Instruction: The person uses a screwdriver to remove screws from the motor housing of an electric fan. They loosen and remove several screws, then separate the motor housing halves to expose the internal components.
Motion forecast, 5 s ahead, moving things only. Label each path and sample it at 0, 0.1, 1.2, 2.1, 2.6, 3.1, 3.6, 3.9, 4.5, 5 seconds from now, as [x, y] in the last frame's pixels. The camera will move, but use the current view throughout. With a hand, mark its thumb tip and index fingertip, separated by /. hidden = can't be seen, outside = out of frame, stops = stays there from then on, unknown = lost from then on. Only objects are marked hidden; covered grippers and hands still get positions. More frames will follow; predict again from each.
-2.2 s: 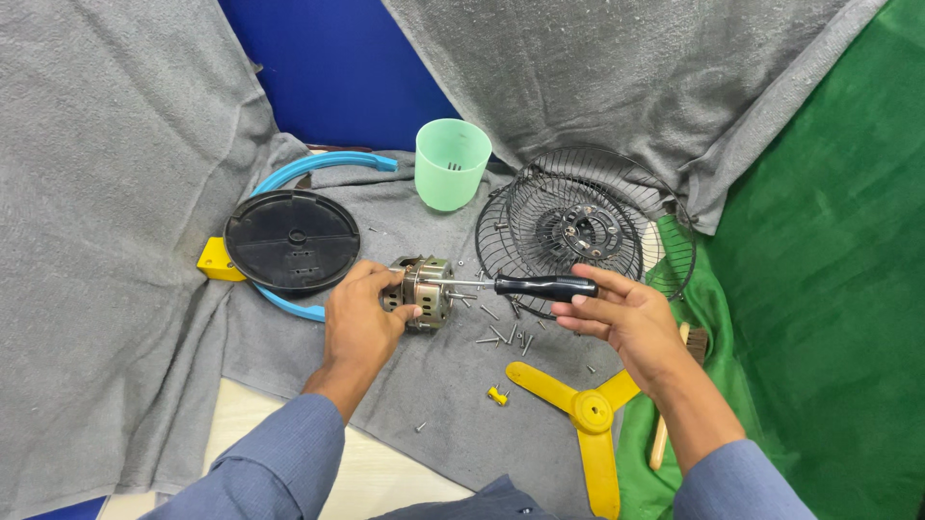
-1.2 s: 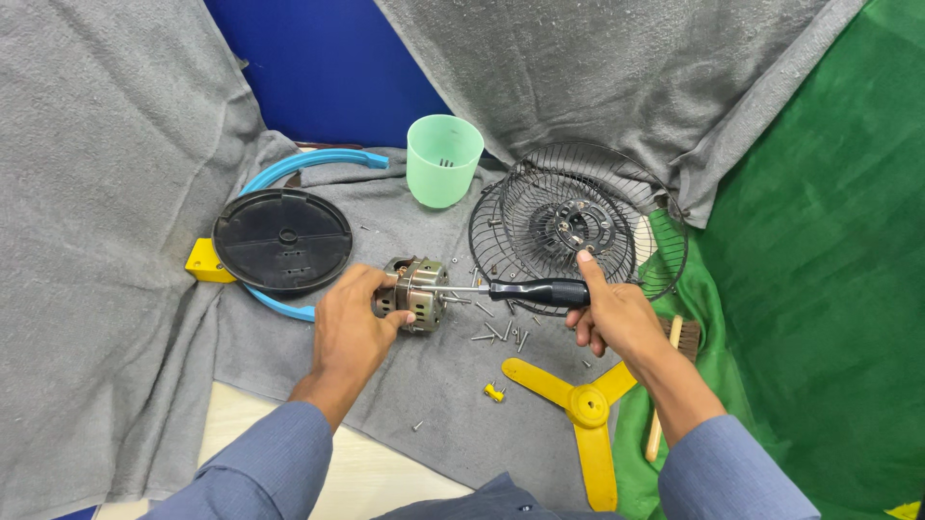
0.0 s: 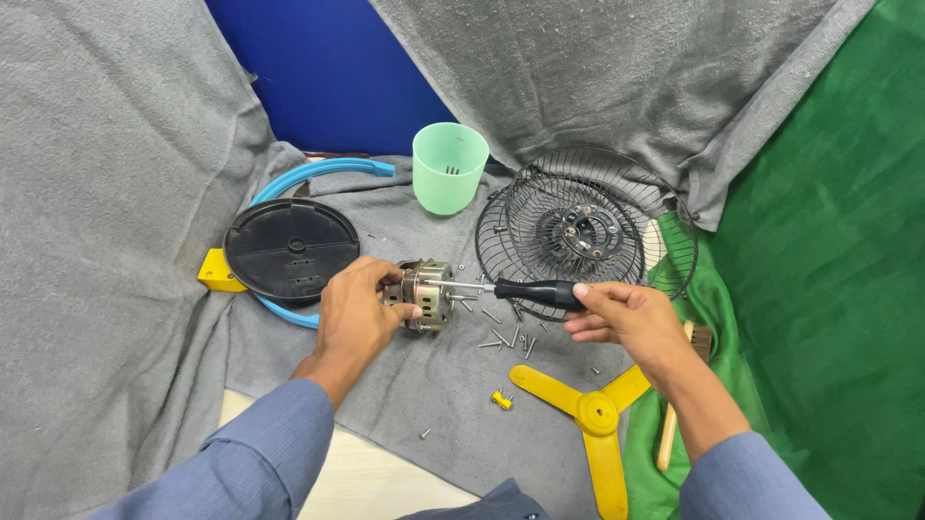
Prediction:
right hand: [583, 290]/[571, 300] [584, 284]/[576, 311] [585, 294]/[573, 298] [597, 261]/[583, 300] [583, 283]/[576, 276] [581, 292]/[573, 307] [590, 272]/[577, 317] [586, 277]/[578, 281] [585, 292]/[576, 302] [584, 274]/[566, 304]

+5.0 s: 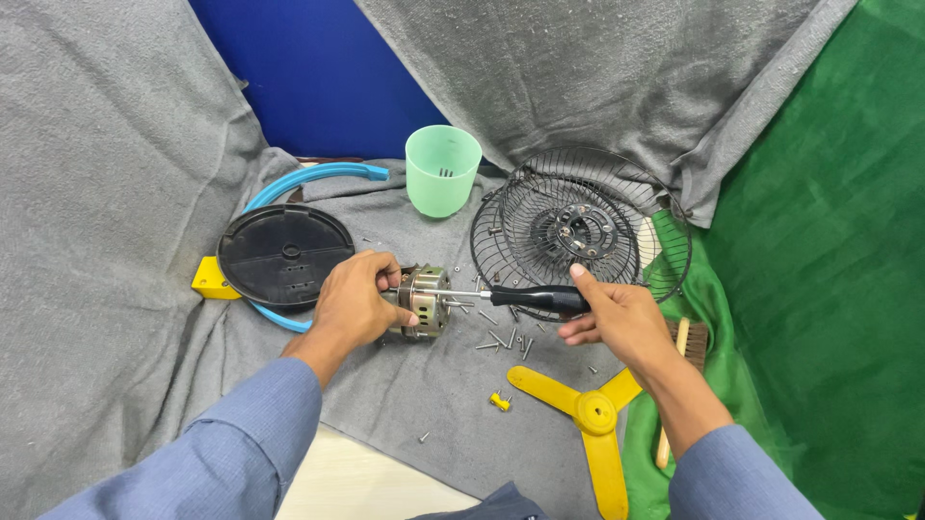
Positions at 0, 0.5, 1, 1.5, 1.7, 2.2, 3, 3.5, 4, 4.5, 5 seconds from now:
black-handled screwdriver: [516, 298] [511, 283] [513, 279] [513, 282] [514, 285] [512, 288] [513, 289] [513, 297] [510, 304] [507, 316] [508, 299]
left hand: [412, 325]/[388, 290] [413, 311]/[394, 271] [412, 314]/[392, 278] [414, 312]/[393, 281] [416, 310]/[394, 281] [415, 291]/[393, 278] stops
right hand: [576, 271]/[560, 300] [565, 299]/[565, 270] [568, 267]/[566, 290] [569, 255]/[573, 310] [570, 262]/[565, 303] [569, 301]/[561, 279] [570, 261]/[571, 322] [545, 322]/[542, 297] [540, 309]/[547, 324] [539, 314]/[533, 342] [530, 322]/[532, 293]

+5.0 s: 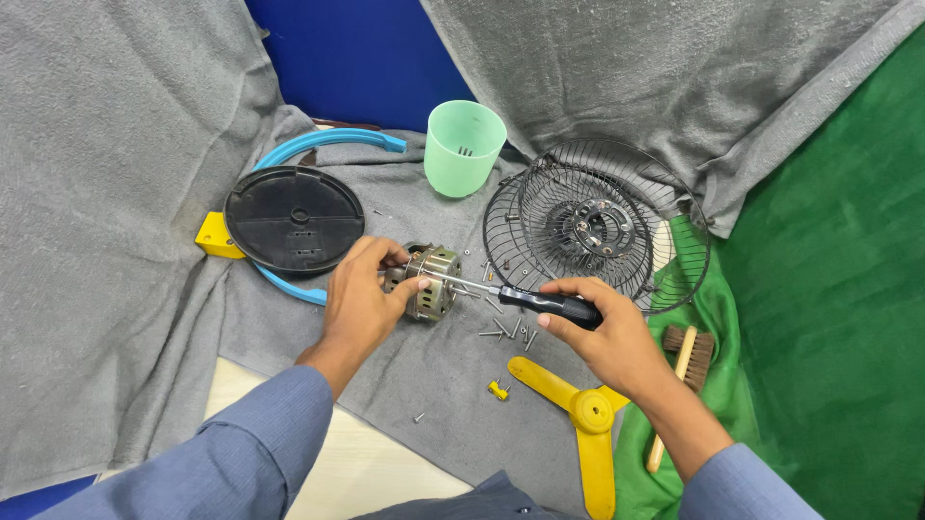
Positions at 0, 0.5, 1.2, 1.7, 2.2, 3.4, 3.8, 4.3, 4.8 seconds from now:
metal fan motor: [425, 282] [424, 282] [421, 278] [419, 278] [374, 285] [377, 312] [385, 311] [377, 318] [391, 330]
black-handled screwdriver: [520, 298] [518, 300] [529, 309] [563, 299] [580, 306] [552, 322] stops
left hand: [426, 285]/[404, 262] [425, 282]/[405, 261] [448, 303]/[388, 257] [441, 305]/[392, 270] [400, 309]/[346, 264] [403, 352]/[357, 288] [405, 344]/[365, 286] [399, 351]/[369, 281] [386, 375]/[363, 301]
right hand: [540, 324]/[545, 294] [531, 329]/[542, 300] [542, 340]/[553, 321] [572, 331]/[571, 325] [590, 330]/[581, 342] [555, 346]/[540, 346] [553, 348]/[539, 350] stops

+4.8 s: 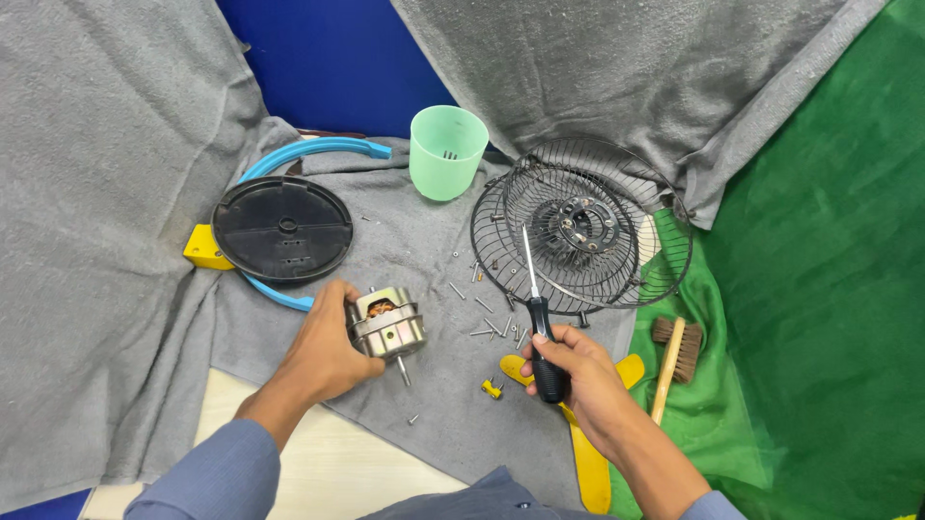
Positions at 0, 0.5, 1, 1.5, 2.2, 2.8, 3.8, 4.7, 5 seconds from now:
metal fan motor: [386, 322] [398, 318] [405, 319] [406, 318] stops
black-handled screwdriver: [539, 315] [527, 326] [482, 326] [485, 325] [490, 329] [503, 327] [575, 294] [541, 308] [580, 279]
long silver screw: [491, 326] [491, 326] hidden hidden hidden hidden [548, 279] [510, 319] [539, 289]
left hand: [382, 365]/[358, 295] [410, 358]/[392, 288] [400, 355]/[376, 294] [436, 355]/[400, 270] [442, 350]/[409, 282] stops
right hand: [539, 336]/[530, 340] [499, 357]/[510, 350] [469, 357]/[471, 334] [473, 346]/[482, 318] [488, 348]/[495, 335] [488, 346]/[487, 333] [544, 292]/[540, 285] [517, 325]/[517, 320] [546, 296]/[550, 289]

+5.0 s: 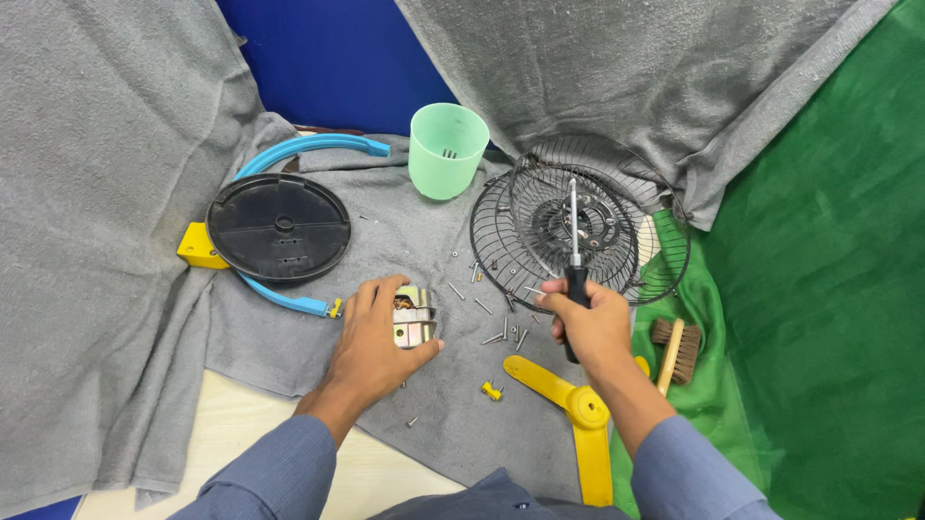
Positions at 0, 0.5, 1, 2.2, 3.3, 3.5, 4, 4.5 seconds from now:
black-handled screwdriver: [577, 280] [719, 271] [543, 324] [529, 324] [515, 320] [518, 323] [490, 319] [474, 303]
long silver screw: [535, 290] hidden hidden hidden hidden hidden [457, 341] [440, 317]
left hand: [438, 349]/[402, 280] [437, 349]/[400, 281] [437, 347]/[401, 280] [432, 363]/[406, 283] [427, 356]/[400, 283] [425, 358]/[400, 285] [426, 331]/[430, 302] [433, 322]/[432, 318]
right hand: [542, 297]/[546, 290] [662, 261]/[671, 256] [530, 339]/[539, 330] [520, 343]/[519, 331] [511, 340]/[516, 332] [510, 342]/[513, 337] [467, 337]/[466, 334] [448, 321]/[448, 319]

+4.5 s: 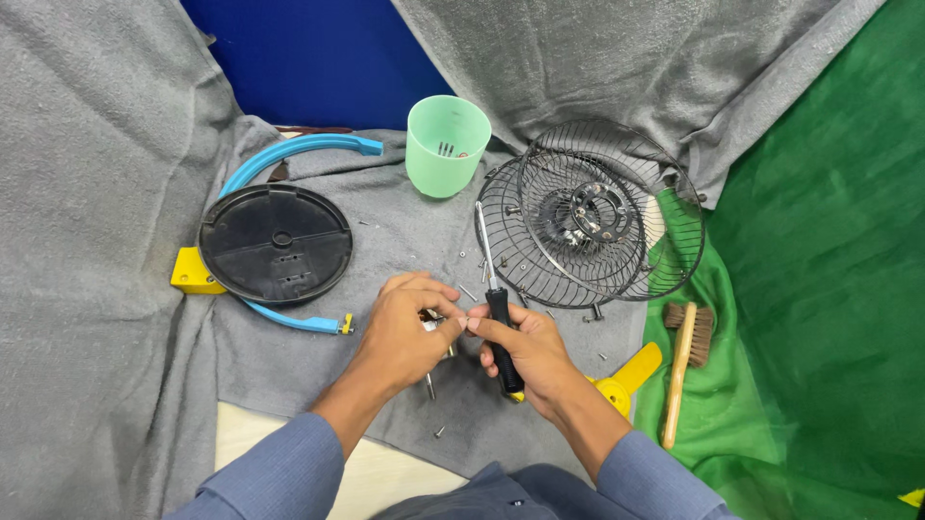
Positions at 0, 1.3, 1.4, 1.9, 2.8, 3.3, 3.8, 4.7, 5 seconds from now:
black-handled screwdriver: [497, 302] [475, 297] [475, 296] [481, 298] [469, 323] stops
long silver screw: [464, 319] [445, 319] [447, 317] [445, 318] hidden hidden hidden hidden hidden
left hand: [458, 325]/[456, 320] [440, 309]/[439, 310] [439, 312]/[441, 309] [436, 305]/[434, 301] [436, 316]/[436, 314] [441, 325]/[435, 314] [445, 342]/[445, 316] [435, 342]/[438, 315] [437, 343]/[435, 320]
right hand: [473, 323]/[471, 319] [450, 321]/[456, 317] [451, 320]/[456, 316] [455, 325]/[459, 317] [452, 346]/[461, 340] [453, 343]/[456, 349] [453, 341]/[451, 343] [452, 350]/[457, 338] [452, 349]/[458, 339]

